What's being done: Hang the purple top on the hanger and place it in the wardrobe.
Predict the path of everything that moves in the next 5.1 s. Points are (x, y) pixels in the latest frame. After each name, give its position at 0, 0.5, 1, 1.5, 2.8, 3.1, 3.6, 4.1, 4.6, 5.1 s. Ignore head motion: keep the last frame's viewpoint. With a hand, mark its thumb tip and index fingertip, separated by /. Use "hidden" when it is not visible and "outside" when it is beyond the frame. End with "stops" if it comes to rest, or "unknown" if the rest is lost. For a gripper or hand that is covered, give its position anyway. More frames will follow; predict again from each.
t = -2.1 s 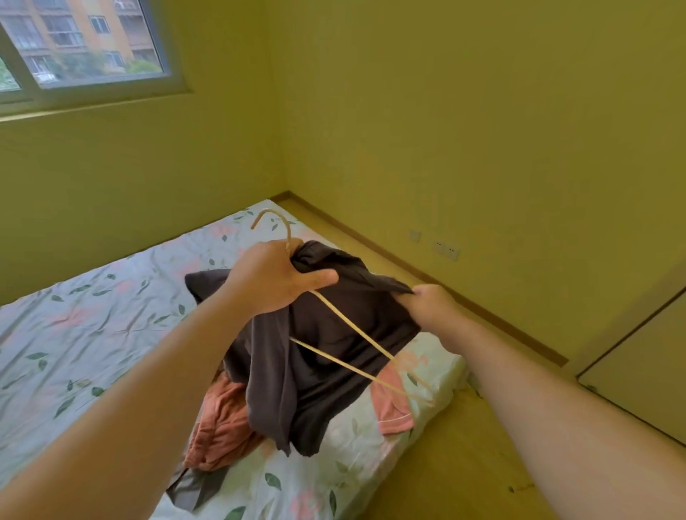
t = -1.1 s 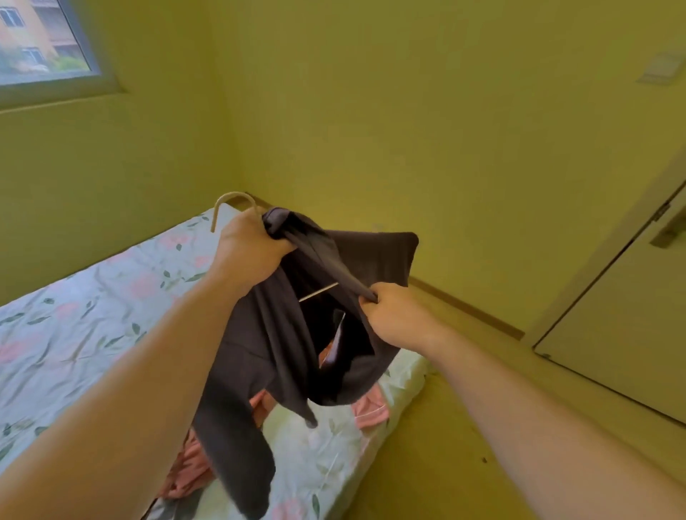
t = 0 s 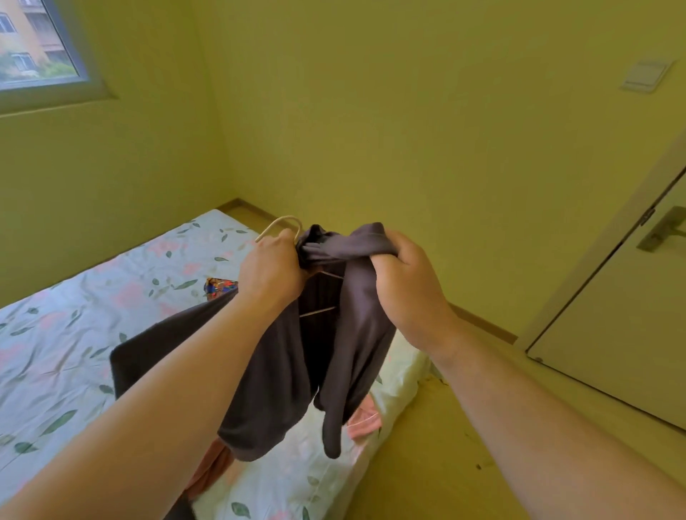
purple top: (305, 338) (337, 311) (466, 358) outside hidden hidden hidden hidden hidden hidden
pale pink hanger: (305, 287) (330, 267) (495, 298) outside hidden hidden hidden hidden hidden hidden
left hand: (315, 263)/(292, 251) (342, 254)/(355, 242) (496, 288)/(536, 273) outside unknown
right hand: (371, 254)/(343, 245) (400, 271)/(433, 299) (525, 311)/(516, 329) outside unknown

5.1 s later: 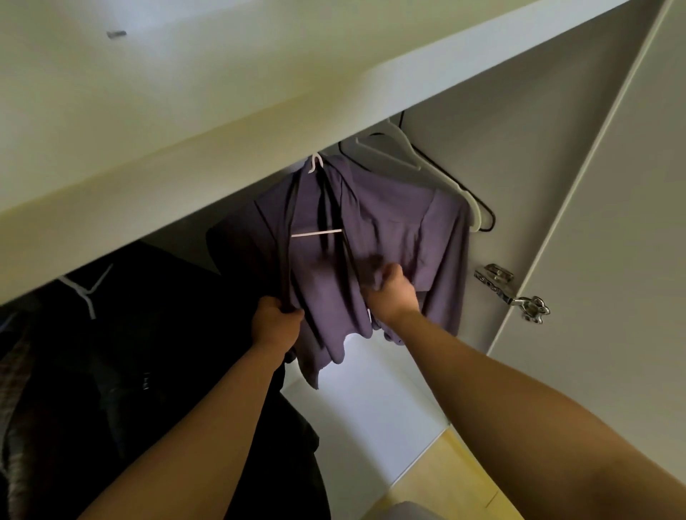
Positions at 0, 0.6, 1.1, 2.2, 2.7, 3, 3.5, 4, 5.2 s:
purple top: (343, 252) (344, 255) (348, 257) (355, 274) (362, 277) (351, 275) (342, 271) stops
left hand: (302, 311)/(289, 310) (327, 352)/(320, 347) (354, 394)/(347, 400) (388, 395)/(389, 381) (392, 395)/(395, 395) (383, 411)/(385, 407) (364, 410)/(366, 404) (344, 411)/(346, 417) (346, 420)/(358, 423)
right hand: (365, 284)/(381, 269) (376, 341)/(379, 327) (421, 411)/(419, 414) (454, 421)/(441, 404) (442, 420)/(435, 411) (403, 419)/(398, 421) (379, 422)/(379, 420) (383, 433)/(384, 428) (365, 436)/(365, 428)

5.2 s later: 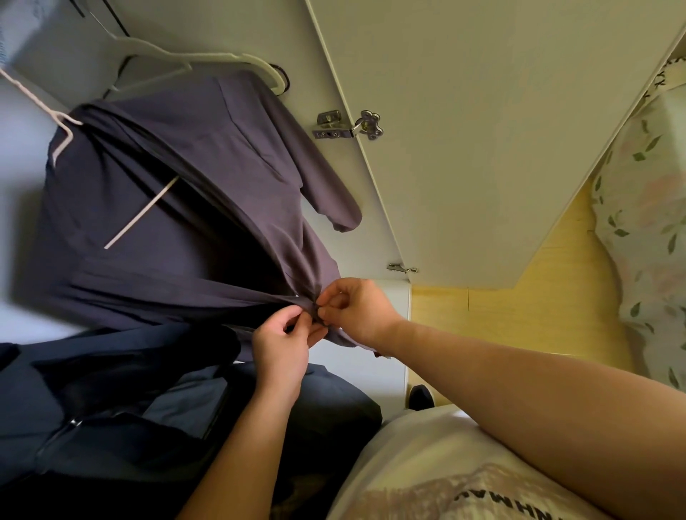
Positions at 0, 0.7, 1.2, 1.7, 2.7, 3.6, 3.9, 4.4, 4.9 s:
left hand: (305, 317)/(315, 309) (314, 303)/(322, 296) (318, 276)/(324, 270) (312, 269)/(320, 267) (305, 286)/(311, 274) (295, 290)/(305, 273) (290, 290)/(292, 275) (294, 297)/(305, 289) (297, 297)/(297, 295)
right hand: (326, 312)/(322, 307) (315, 304)/(316, 289) (328, 271)/(321, 268) (326, 266)/(322, 270) (339, 278)/(333, 270) (334, 279)/(330, 289) (334, 270)/(336, 280) (340, 259)/(328, 254) (337, 263)/(335, 264)

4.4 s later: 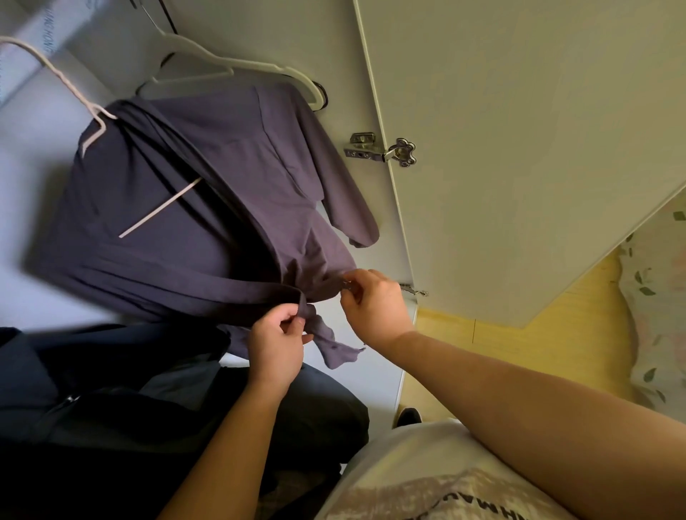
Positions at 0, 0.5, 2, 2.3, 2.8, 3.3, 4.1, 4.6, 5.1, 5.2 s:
left hand: (298, 317)/(311, 313) (302, 318)/(301, 316) (324, 293)/(318, 279) (325, 295)/(317, 280) (318, 294)/(311, 285) (322, 292)/(319, 275) (326, 284)/(333, 279) (327, 281)/(321, 288) (310, 278)/(302, 277) (307, 276)/(304, 271)
right hand: (351, 288)/(340, 280) (347, 291)/(345, 291) (345, 298)/(346, 293) (343, 297)/(342, 292) (340, 297)/(338, 293) (333, 298)/(331, 287) (336, 300)/(331, 297) (335, 300)/(337, 291) (338, 331)/(340, 311) (335, 329)/(338, 325)

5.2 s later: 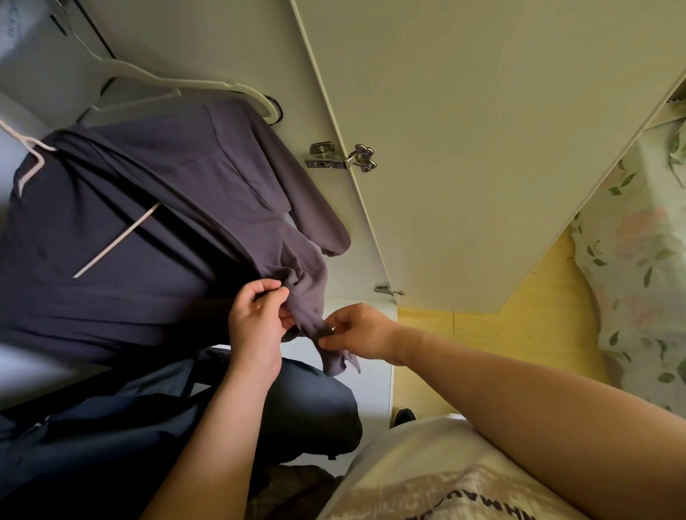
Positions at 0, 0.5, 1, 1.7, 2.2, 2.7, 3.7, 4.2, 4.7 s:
left hand: (283, 291)/(280, 286) (289, 304)/(288, 306) (304, 317)/(303, 312) (298, 317)/(303, 320) (295, 324)/(299, 323) (309, 332)/(321, 331) (305, 327)/(309, 321) (308, 326)/(313, 320) (303, 324)/(308, 321)
right hand: (320, 341)/(322, 336) (316, 313)/(320, 318) (316, 332)/(305, 322) (324, 301)/(329, 310) (324, 324)/(333, 328) (331, 325)/(327, 331) (324, 319)/(319, 321) (322, 316)/(318, 318) (318, 322)/(310, 315)

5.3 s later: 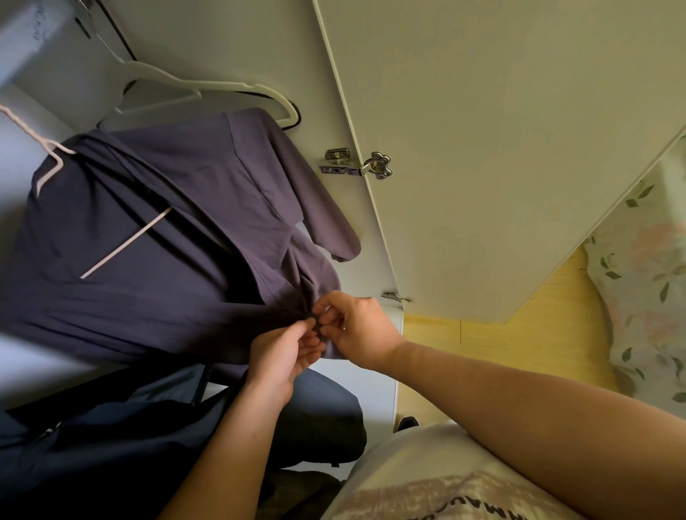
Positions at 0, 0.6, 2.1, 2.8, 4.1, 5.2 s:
left hand: (312, 324)/(317, 329) (312, 321)/(323, 328) (304, 313)/(313, 316) (316, 328)/(309, 320) (326, 346)/(329, 355) (324, 344)/(330, 352)
right hand: (327, 330)/(315, 313) (327, 335)/(322, 322) (322, 324)/(330, 322) (339, 322)/(343, 342) (353, 336)/(348, 342) (341, 339)/(338, 339)

